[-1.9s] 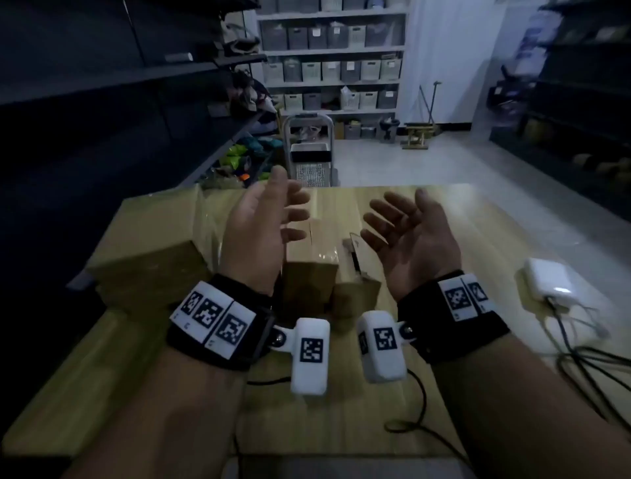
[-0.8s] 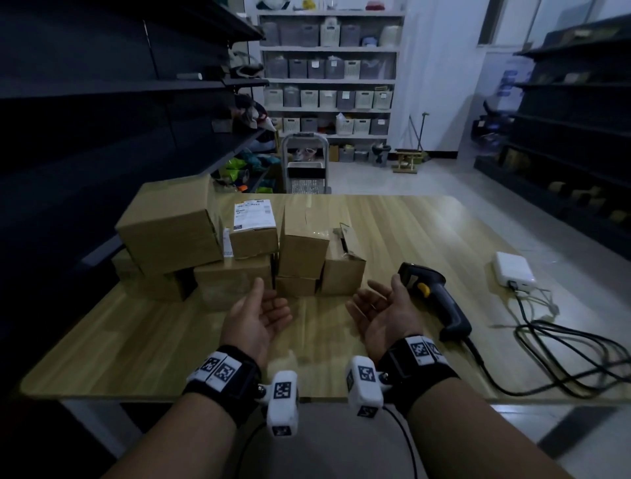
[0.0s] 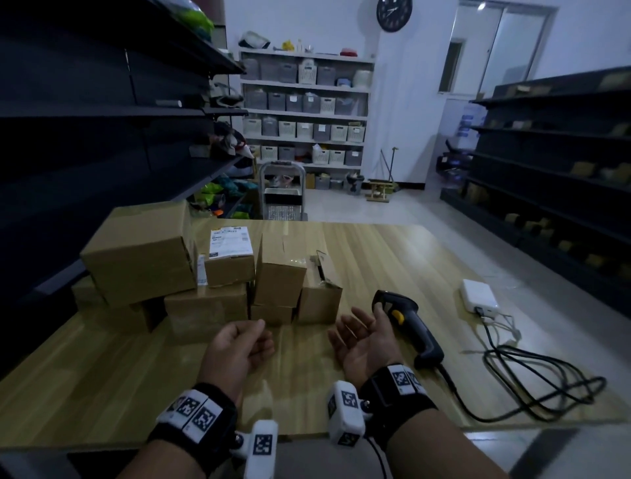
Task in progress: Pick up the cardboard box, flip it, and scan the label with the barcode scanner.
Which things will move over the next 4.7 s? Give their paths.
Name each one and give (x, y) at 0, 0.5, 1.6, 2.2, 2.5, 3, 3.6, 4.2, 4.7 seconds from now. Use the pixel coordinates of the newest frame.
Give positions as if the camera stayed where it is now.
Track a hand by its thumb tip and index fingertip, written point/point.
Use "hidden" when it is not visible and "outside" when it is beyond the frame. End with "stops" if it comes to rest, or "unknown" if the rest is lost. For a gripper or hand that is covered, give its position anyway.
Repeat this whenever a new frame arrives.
small cardboard box with white label: (320, 290) (320, 290) (328, 294) (336, 296) (334, 299) (332, 302) (336, 301) (341, 304) (345, 308)
left hand: (260, 325)/(262, 329) (319, 311)/(308, 301) (328, 310)/(311, 297) (332, 321)/(314, 305) (341, 329)/(316, 310) (325, 331)/(314, 307) (336, 318)/(321, 294) (333, 329)/(315, 294) (335, 326)/(314, 291)
right hand: (372, 302)/(350, 310) (387, 293)/(359, 298) (373, 295)/(355, 302) (353, 306)/(350, 304) (349, 314)/(352, 302) (354, 306)/(354, 294) (352, 313)/(361, 297) (409, 294)/(388, 301) (405, 302)/(425, 314)

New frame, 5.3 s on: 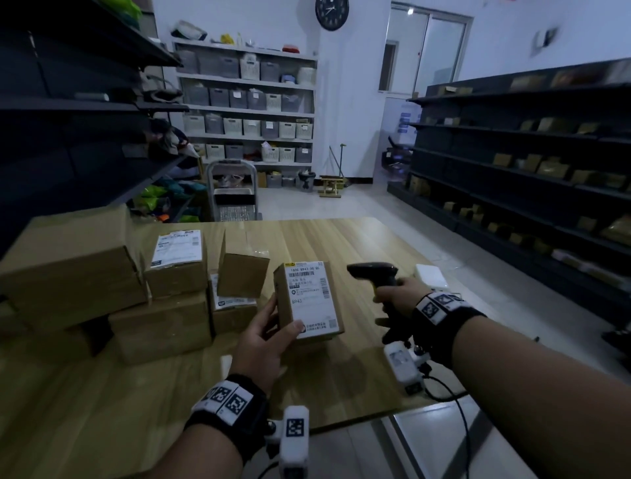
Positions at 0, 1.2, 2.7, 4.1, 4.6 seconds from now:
small cardboard box with white label: (308, 300) (304, 299) (303, 299) (338, 294) (369, 274)
black barcode scanner: (386, 294) (384, 301) (383, 305) (426, 315) (429, 313)
left hand: (298, 322)/(277, 292) (301, 322)/(269, 295) (300, 322)/(269, 293) (338, 286)/(324, 296) (367, 260)/(353, 278)
right hand: (374, 300)/(380, 296) (363, 303)/(362, 296) (357, 305)/(357, 307) (417, 294)/(413, 308) (420, 292)/(417, 310)

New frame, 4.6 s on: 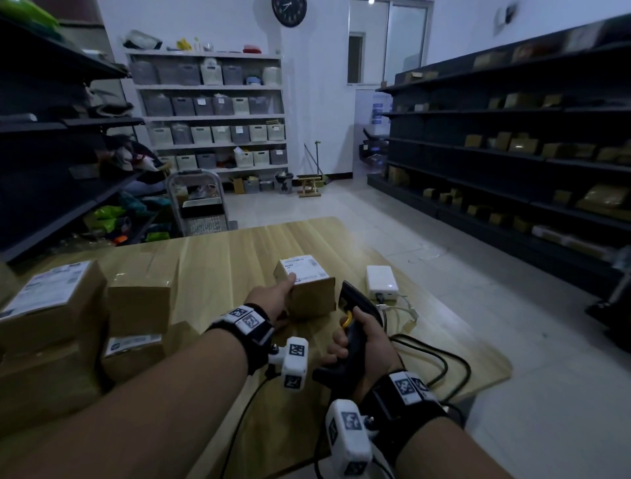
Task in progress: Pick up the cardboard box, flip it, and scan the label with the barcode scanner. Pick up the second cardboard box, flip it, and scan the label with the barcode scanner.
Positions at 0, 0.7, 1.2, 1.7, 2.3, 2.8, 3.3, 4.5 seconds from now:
taped cardboard box with white label: (144, 294) (144, 294) (164, 287) (185, 279) (238, 321) (233, 320) (237, 314) (236, 301)
left hand: (298, 271)/(290, 292) (232, 267)/(221, 260) (188, 301)/(169, 276) (196, 290)/(187, 267) (221, 323)/(211, 318) (237, 306)/(211, 294) (256, 308)/(215, 292) (218, 320)/(207, 306)

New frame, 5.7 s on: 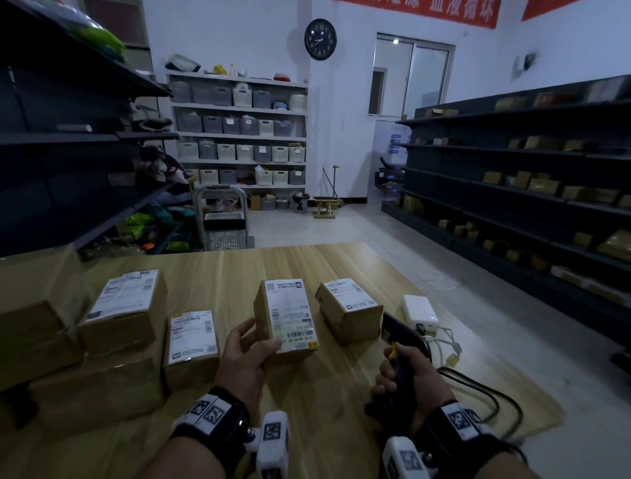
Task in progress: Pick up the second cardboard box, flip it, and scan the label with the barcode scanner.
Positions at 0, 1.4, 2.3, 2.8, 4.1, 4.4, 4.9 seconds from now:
taped cardboard box with white label: (287, 319) (276, 315) (276, 314) (275, 307) (299, 312) (313, 309) (315, 307)
black barcode scanner: (401, 365) (367, 324) (367, 334) (368, 333) (387, 357) stops
left hand: (277, 343)/(258, 318) (274, 333)/(247, 319) (266, 331)/(241, 320) (273, 327)/(242, 316) (293, 303)/(292, 321) (308, 303)/(300, 322) (304, 300)/(304, 322)
right hand: (390, 343)/(387, 357) (343, 327)/(344, 328) (348, 337)/(345, 340) (348, 335)/(344, 338) (380, 332)/(361, 339) stops

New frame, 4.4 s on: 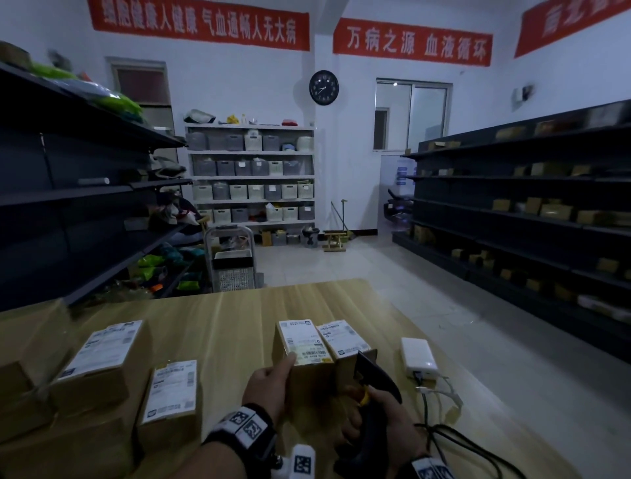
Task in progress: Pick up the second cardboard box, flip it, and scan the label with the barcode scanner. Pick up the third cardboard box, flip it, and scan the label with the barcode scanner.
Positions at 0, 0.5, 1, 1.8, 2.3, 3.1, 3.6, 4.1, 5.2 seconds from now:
flat small cardboard box with white label: (171, 402) (171, 402) (171, 402) (203, 395) (220, 409) (220, 410) (219, 402) (220, 398) (213, 395)
black barcode scanner: (373, 413) (370, 411) (372, 413) (378, 418) (371, 419) (277, 435) (273, 433) (283, 429) (289, 422)
left hand: (293, 351)/(290, 370) (289, 348)/(291, 371) (287, 353)/(289, 375) (239, 405)/(226, 393) (229, 411)/(205, 422) (191, 404)/(196, 407) (187, 427)/(184, 407) (193, 438)/(181, 399) (191, 433)/(179, 396)
right hand: (362, 385)/(341, 394) (362, 386)/(342, 397) (362, 385)/(342, 393) (371, 391)/(359, 405) (362, 391)/(348, 406) (268, 401)/(239, 422) (265, 401)/(237, 428) (271, 398)/(256, 415) (260, 431)/(272, 433)

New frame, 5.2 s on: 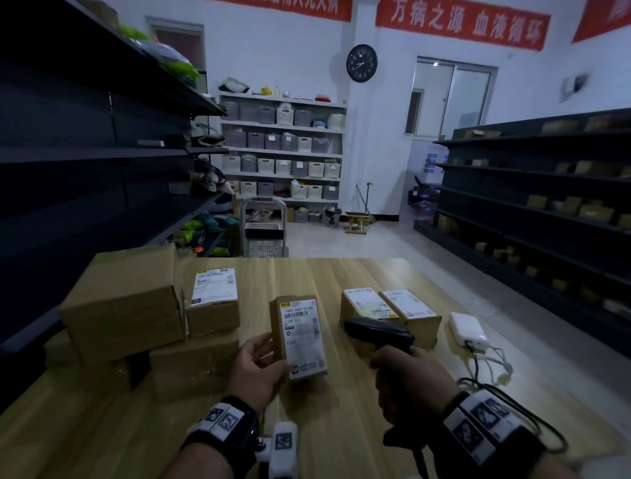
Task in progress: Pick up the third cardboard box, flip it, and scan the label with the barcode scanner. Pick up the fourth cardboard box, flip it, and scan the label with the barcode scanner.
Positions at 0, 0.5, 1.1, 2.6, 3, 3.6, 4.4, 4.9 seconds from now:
flat small cardboard box with white label: (299, 338) (299, 337) (299, 336) (302, 337) (366, 289) (390, 290) stops
black barcode scanner: (392, 358) (390, 349) (387, 351) (426, 372) (425, 365) (425, 368) (423, 369) (416, 374)
left hand: (289, 363)/(273, 335) (289, 367)/(273, 338) (291, 366)/(275, 340) (287, 365)/(278, 345) (345, 300)/(346, 301) (377, 281)/(368, 296) (326, 299)/(317, 298) (269, 328)/(230, 288)
right hand: (367, 362)/(377, 365) (364, 360)/(371, 357) (361, 365)/(366, 363) (418, 344)/(415, 369) (422, 342)/(419, 372) (420, 343)/(415, 378) (416, 348)/(415, 367) (411, 351)/(409, 371)

